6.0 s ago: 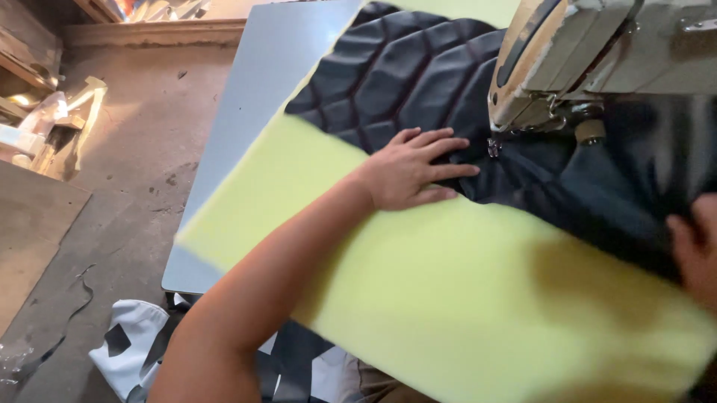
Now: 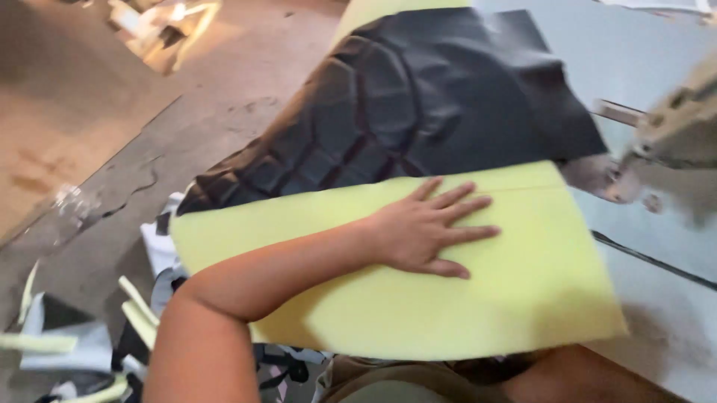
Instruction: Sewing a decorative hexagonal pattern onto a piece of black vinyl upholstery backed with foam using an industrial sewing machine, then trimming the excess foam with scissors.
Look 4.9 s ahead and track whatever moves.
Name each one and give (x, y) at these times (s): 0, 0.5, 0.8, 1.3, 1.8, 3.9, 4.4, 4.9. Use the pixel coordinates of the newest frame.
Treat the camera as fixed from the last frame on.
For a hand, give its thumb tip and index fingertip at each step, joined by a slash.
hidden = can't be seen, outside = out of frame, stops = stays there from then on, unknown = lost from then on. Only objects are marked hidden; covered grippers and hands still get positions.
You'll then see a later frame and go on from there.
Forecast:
black quilted vinyl panel with yellow foam backing: (409, 151) (335, 211) (335, 211) (335, 211) (335, 211) (413, 206) (396, 233) (384, 237)
large scissors with dark maroon handles: hidden hidden hidden (569, 245) (547, 243) (635, 271) (509, 234) (512, 284)
left hand: (469, 278)/(495, 229) (449, 266)/(435, 256) (435, 231)/(428, 236) (446, 230)/(440, 225) (448, 230)/(437, 227) (627, 349)/(668, 345) (386, 236)/(379, 224) (377, 249)/(373, 254)

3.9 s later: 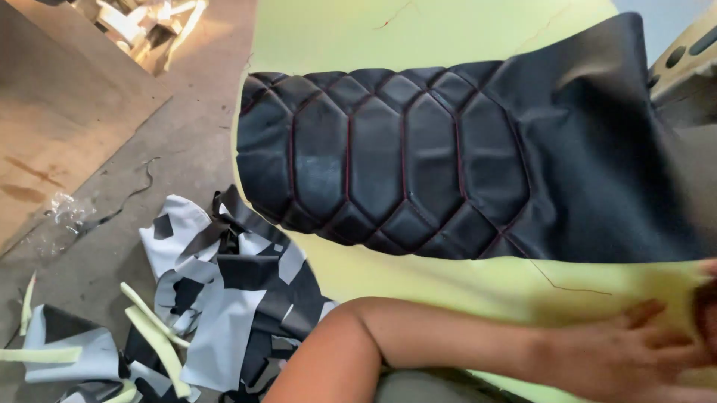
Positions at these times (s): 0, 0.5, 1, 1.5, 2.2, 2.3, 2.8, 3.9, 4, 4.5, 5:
black quilted vinyl panel with yellow foam backing: (462, 196) (448, 215) (438, 219) stops
large scissors with dark maroon handles: (706, 308) (567, 241) (554, 295) (544, 287) (541, 287) (542, 283) (544, 289) (540, 288) (536, 287) (539, 274) (540, 263)
left hand: (666, 388)/outside (436, 215)/(432, 201) (424, 226)/(420, 229) (427, 229)/(416, 235) (419, 231)/(419, 234) (420, 232)/(419, 235) (422, 233)/(421, 235) (423, 231)/(420, 234) stops
right hand: (697, 304)/(641, 278) (590, 256)/(557, 262) (575, 289)/(556, 319) (571, 284)/(556, 316) (568, 286)/(549, 319) (567, 279)/(559, 315) (566, 291)/(549, 317) (554, 303)/(535, 312) (547, 304)/(532, 311) (562, 277)/(544, 301) (555, 267)/(554, 299)

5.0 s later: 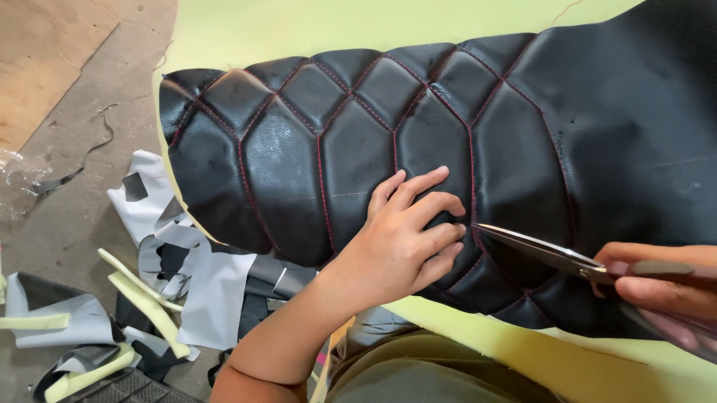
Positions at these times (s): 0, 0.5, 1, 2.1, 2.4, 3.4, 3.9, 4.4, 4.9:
large scissors with dark maroon handles: (589, 271) (599, 265) (586, 276) (586, 260) (584, 270) (580, 267) (608, 229) (576, 259) (583, 246)
left hand: (457, 244)/(450, 244) (457, 243)/(449, 245) (465, 227)/(451, 227) (459, 225)/(448, 233) (452, 223)/(476, 211) (448, 231)/(462, 226) (450, 230)/(459, 230) (447, 226)/(468, 218) (446, 228)/(468, 220)
right hand: (613, 281)/(602, 312) (654, 287)/(587, 288) (623, 287)/(588, 309) (615, 291)/(567, 282) (625, 275)/(588, 301) (609, 288)/(569, 297) (665, 262)/(587, 258) (616, 255)/(582, 291) (616, 275)/(567, 267)

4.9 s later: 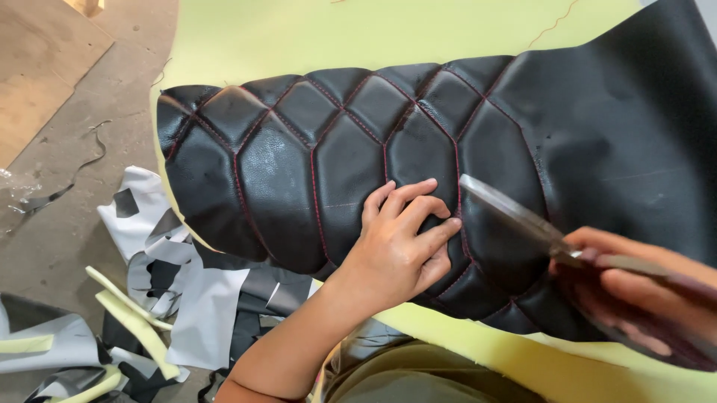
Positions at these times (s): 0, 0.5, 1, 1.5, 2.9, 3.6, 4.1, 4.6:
large scissors with dark maroon handles: (566, 253) (560, 267) (562, 263) (600, 236) (559, 259) (560, 260) (555, 255) (559, 252)
left hand: (435, 238)/(456, 229) (437, 241)/(448, 237) (438, 239)/(448, 237) (437, 237)/(444, 236) (471, 194)/(460, 194) (442, 192)/(440, 171) stops
right hand: (597, 279)/(552, 273) (591, 265)/(574, 305) (590, 258)/(578, 299) (682, 265)/(576, 254) (626, 243)/(548, 292) (605, 243)/(559, 296) (586, 243)/(552, 285) (594, 233)/(563, 287)

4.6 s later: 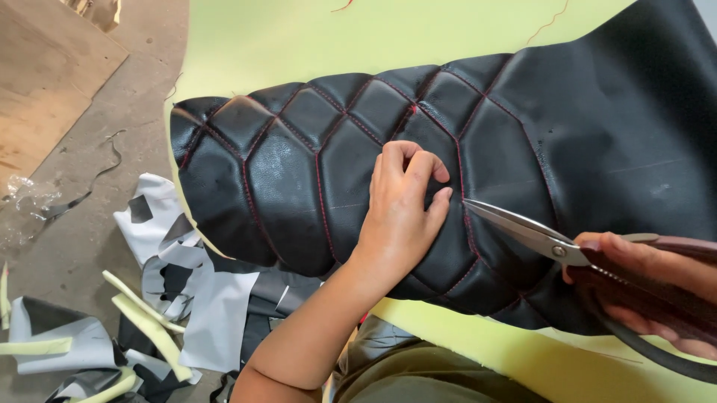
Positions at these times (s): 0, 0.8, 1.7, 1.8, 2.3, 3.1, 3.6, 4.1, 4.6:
large scissors with dark maroon handles: (561, 251) (582, 275) (572, 286) (571, 283) (565, 279) (572, 272) (565, 273) (579, 270) (578, 285)
left hand: (441, 192)/(437, 175) (465, 208)/(462, 199) (469, 207)/(458, 210) (467, 208)/(458, 207) (474, 215)/(468, 216) (458, 194)/(457, 192) (454, 213)/(452, 194) (458, 218)/(466, 214) (475, 299)/(486, 296)
right hand: (596, 231)/(566, 285) (653, 283)/(580, 279) (633, 275)/(566, 312) (634, 267)/(571, 295) (627, 257)/(556, 311) (645, 260)/(572, 295) (617, 248)/(565, 309) (651, 252)/(576, 292) (641, 276)/(577, 310)

